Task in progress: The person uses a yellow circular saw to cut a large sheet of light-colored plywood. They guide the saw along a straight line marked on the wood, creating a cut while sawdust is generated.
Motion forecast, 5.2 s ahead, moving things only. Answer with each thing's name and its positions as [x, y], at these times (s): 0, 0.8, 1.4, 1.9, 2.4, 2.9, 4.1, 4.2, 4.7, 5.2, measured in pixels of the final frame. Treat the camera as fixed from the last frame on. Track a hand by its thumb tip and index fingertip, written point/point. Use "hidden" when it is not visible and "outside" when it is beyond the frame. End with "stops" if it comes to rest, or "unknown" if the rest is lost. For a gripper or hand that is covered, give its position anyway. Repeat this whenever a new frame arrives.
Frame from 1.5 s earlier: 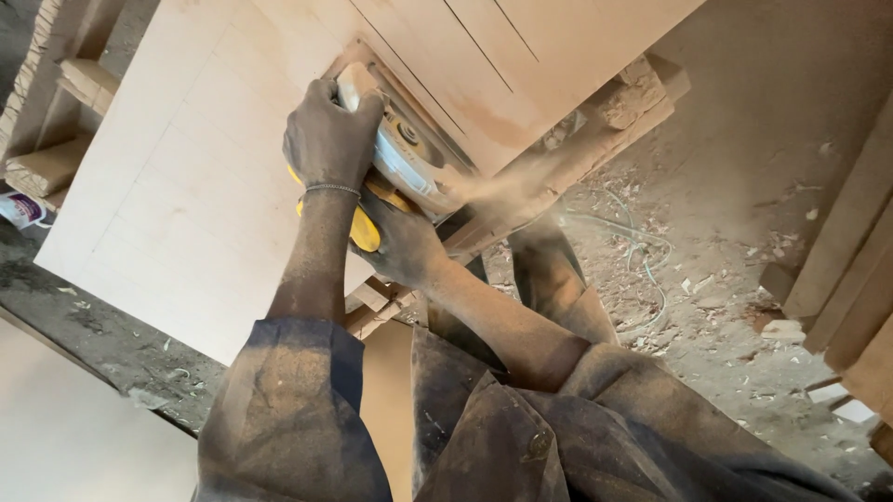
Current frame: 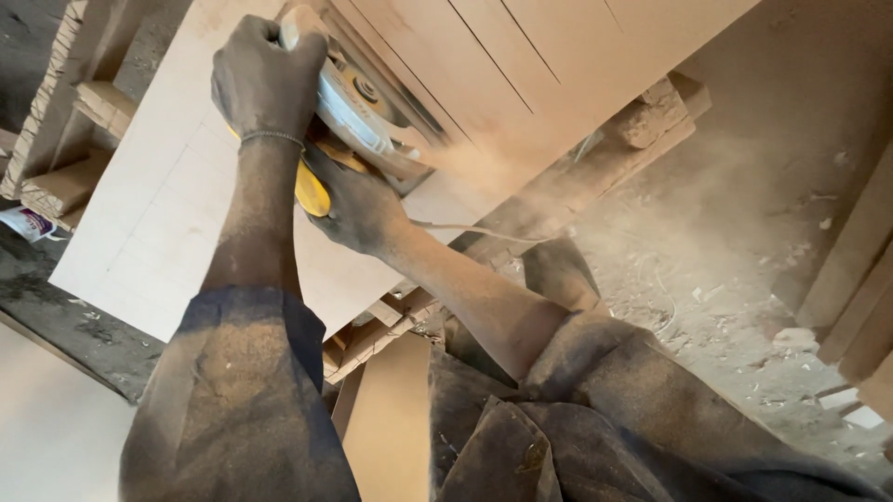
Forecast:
yellow circular saw: [349, 120] [309, 93] [307, 99] [308, 100] [429, 248] [387, 288] [379, 274] [379, 273] [382, 264] [385, 249]
left hand: [307, 43]/[284, 63] outside/[218, 34] [252, 28]/[238, 28] [266, 33]/[245, 37] [414, 168]/[385, 178] [366, 233]/[345, 227] [358, 212]/[338, 207] [359, 212]/[338, 207] [350, 206]/[334, 207] [365, 195]/[336, 190]
right hand: [309, 213]/[301, 161] [269, 187]/[252, 125] [249, 183]/[240, 123] [261, 186]/[237, 122] [371, 316]/[381, 254] [340, 365]/[338, 304] [332, 343]/[335, 290] [331, 343]/[336, 291] [338, 336]/[341, 288] [349, 324]/[350, 287]

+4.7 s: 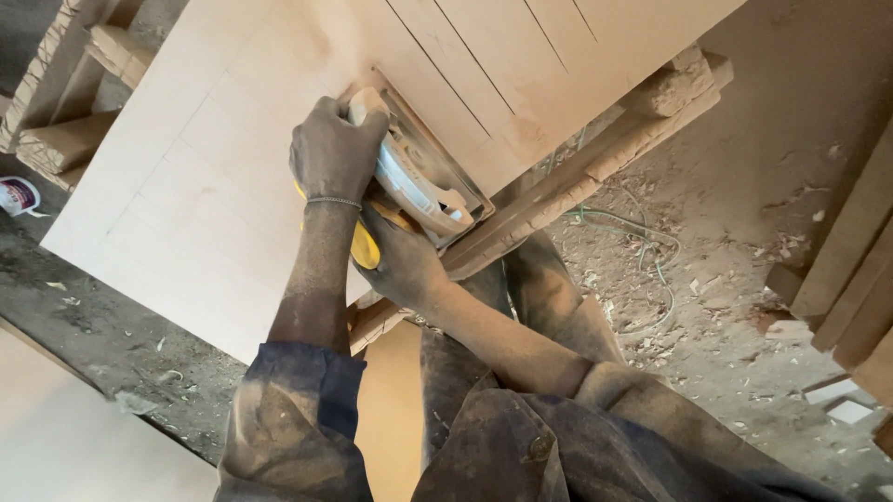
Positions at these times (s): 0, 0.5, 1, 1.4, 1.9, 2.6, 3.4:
yellow circular saw: [400, 184] [402, 174] [397, 166] [398, 165] [389, 157] [359, 133] [322, 101]
left hand: [375, 112]/[356, 121] [387, 109]/[356, 111] [382, 103]/[351, 104] [382, 104]/[351, 106] [371, 91]/[340, 94] [333, 60]/[311, 74] [281, 19]/[259, 41]
right hand: [353, 259]/[357, 211] [361, 254]/[364, 215] [358, 250]/[360, 208] [358, 247]/[359, 210] [347, 232]/[349, 192] [322, 226]/[319, 173] [279, 188]/[271, 130]

